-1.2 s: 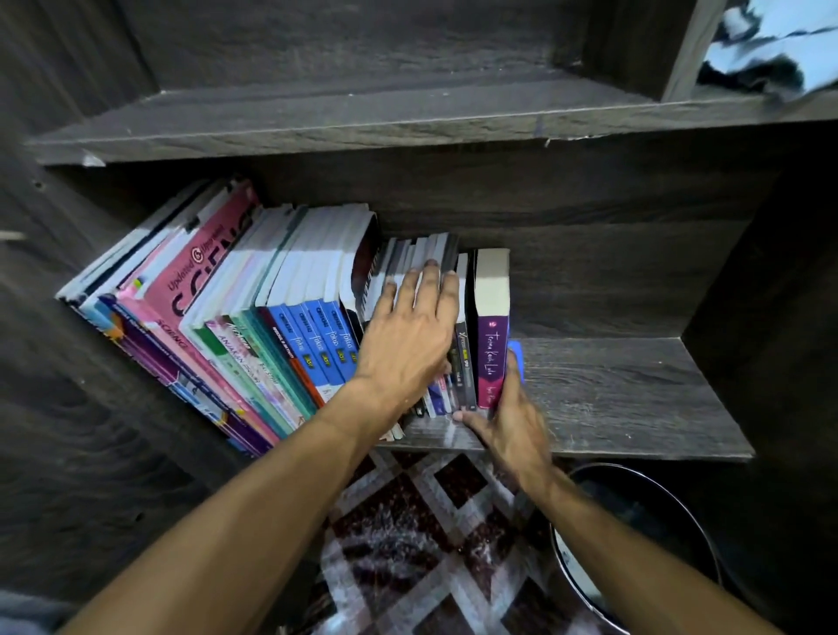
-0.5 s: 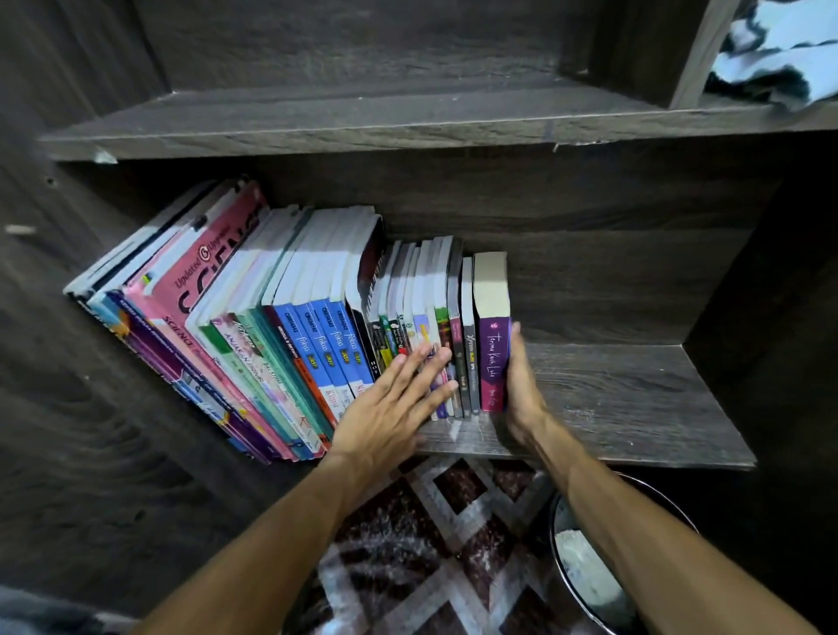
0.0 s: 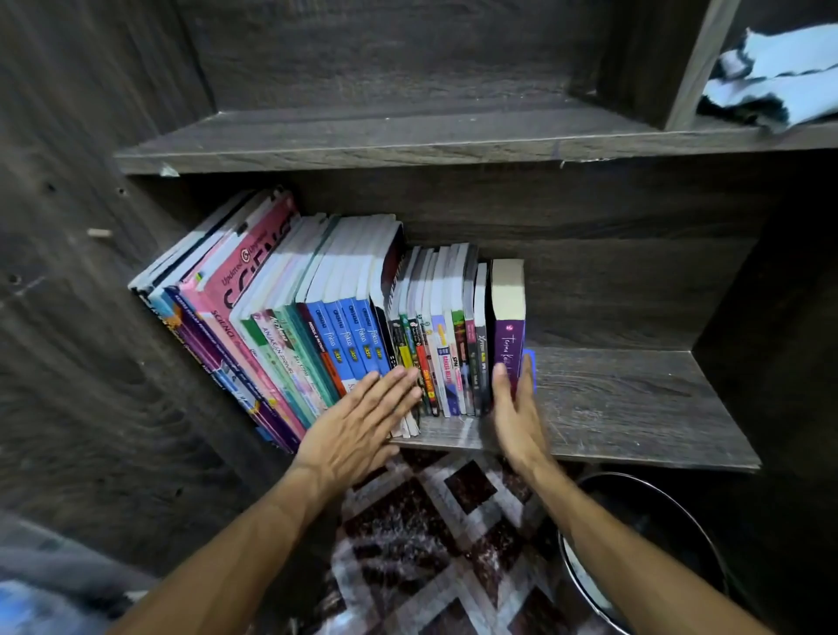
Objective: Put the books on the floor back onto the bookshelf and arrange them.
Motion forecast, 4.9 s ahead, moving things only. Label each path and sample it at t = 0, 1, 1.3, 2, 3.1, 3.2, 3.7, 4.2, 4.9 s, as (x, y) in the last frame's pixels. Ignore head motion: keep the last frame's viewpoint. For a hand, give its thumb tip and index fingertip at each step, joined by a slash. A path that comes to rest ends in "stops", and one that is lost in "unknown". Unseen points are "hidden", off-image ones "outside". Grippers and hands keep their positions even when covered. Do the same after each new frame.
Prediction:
left hand: (400, 441)/(410, 377) (406, 444)/(420, 379) (382, 448)/(378, 417) (372, 434)/(362, 429) (275, 387)/(260, 387) (257, 373)/(247, 391) (193, 297)/(277, 319) (195, 304)/(295, 307) (268, 332)/(350, 342)
right hand: (502, 366)/(526, 351) (434, 385)/(525, 360) (446, 422)/(464, 413) (400, 410)/(403, 424) (295, 388)/(308, 405) (292, 381)/(302, 384) (322, 388)/(257, 313) (315, 379)/(257, 314) (401, 372)/(354, 328)

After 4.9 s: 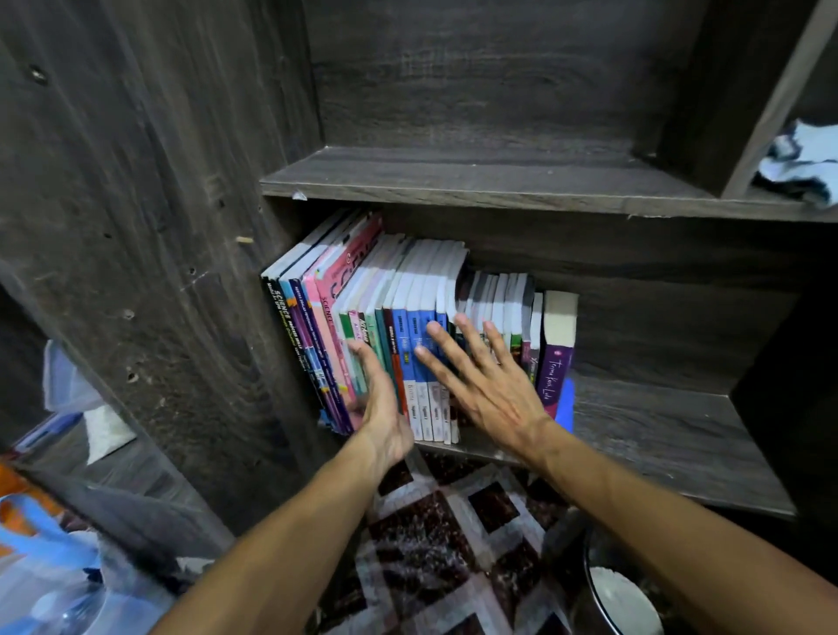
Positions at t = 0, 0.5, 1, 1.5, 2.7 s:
left hand: (359, 333)/(413, 351) (519, 415)/(489, 387) (461, 378)/(513, 328) (503, 406)/(519, 328) (546, 387)/(523, 319)
right hand: (458, 382)/(425, 338) (521, 404)/(515, 337) (569, 397)/(552, 321) (574, 405)/(562, 329) (563, 388)/(569, 326)

